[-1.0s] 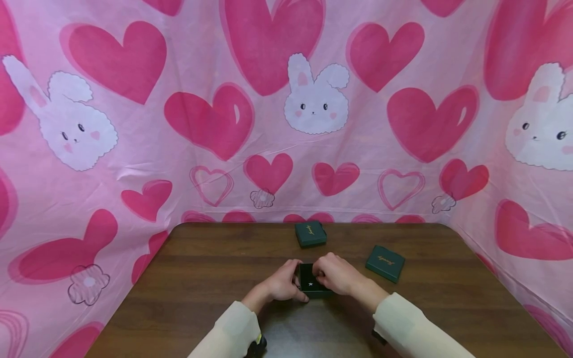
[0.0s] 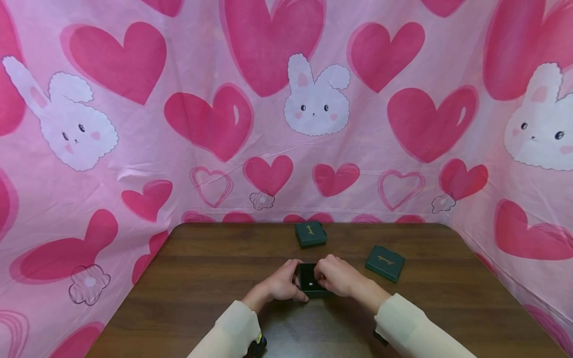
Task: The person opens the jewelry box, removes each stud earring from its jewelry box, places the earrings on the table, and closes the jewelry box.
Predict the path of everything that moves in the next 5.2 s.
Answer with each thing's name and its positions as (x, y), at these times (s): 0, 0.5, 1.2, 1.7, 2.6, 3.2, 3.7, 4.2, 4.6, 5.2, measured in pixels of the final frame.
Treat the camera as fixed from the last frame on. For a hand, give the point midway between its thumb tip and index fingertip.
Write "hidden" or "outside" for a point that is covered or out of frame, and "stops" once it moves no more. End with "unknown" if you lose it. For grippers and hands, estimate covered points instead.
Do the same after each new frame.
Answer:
small silver stud earring: hidden hidden hidden hidden hidden (317, 294) (318, 299) (318, 303) (318, 308) (320, 315)
right hand: (318, 286) (318, 288) (318, 289) (319, 288) (317, 293) (317, 300) (317, 305) (318, 310) (318, 313) (319, 320)

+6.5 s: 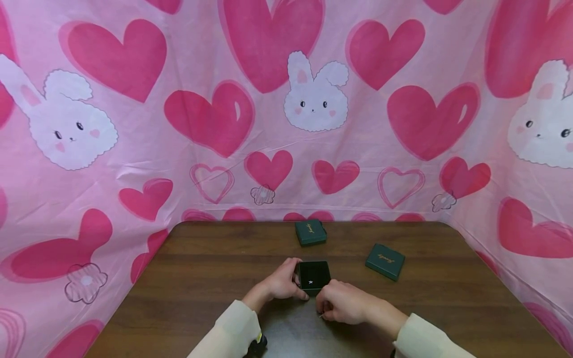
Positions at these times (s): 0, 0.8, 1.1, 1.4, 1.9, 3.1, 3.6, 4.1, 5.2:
right hand: (321, 322) (316, 314) (317, 309) (316, 304) (310, 296) (307, 288) stops

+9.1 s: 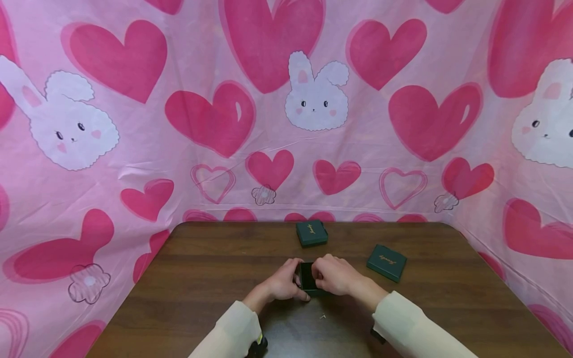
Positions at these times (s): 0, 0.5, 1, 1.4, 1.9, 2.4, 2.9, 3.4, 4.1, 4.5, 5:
right hand: (315, 287) (317, 287) (318, 288) (319, 289) (321, 290) (323, 289) (324, 289) (325, 292) (326, 293) (326, 295) (327, 298)

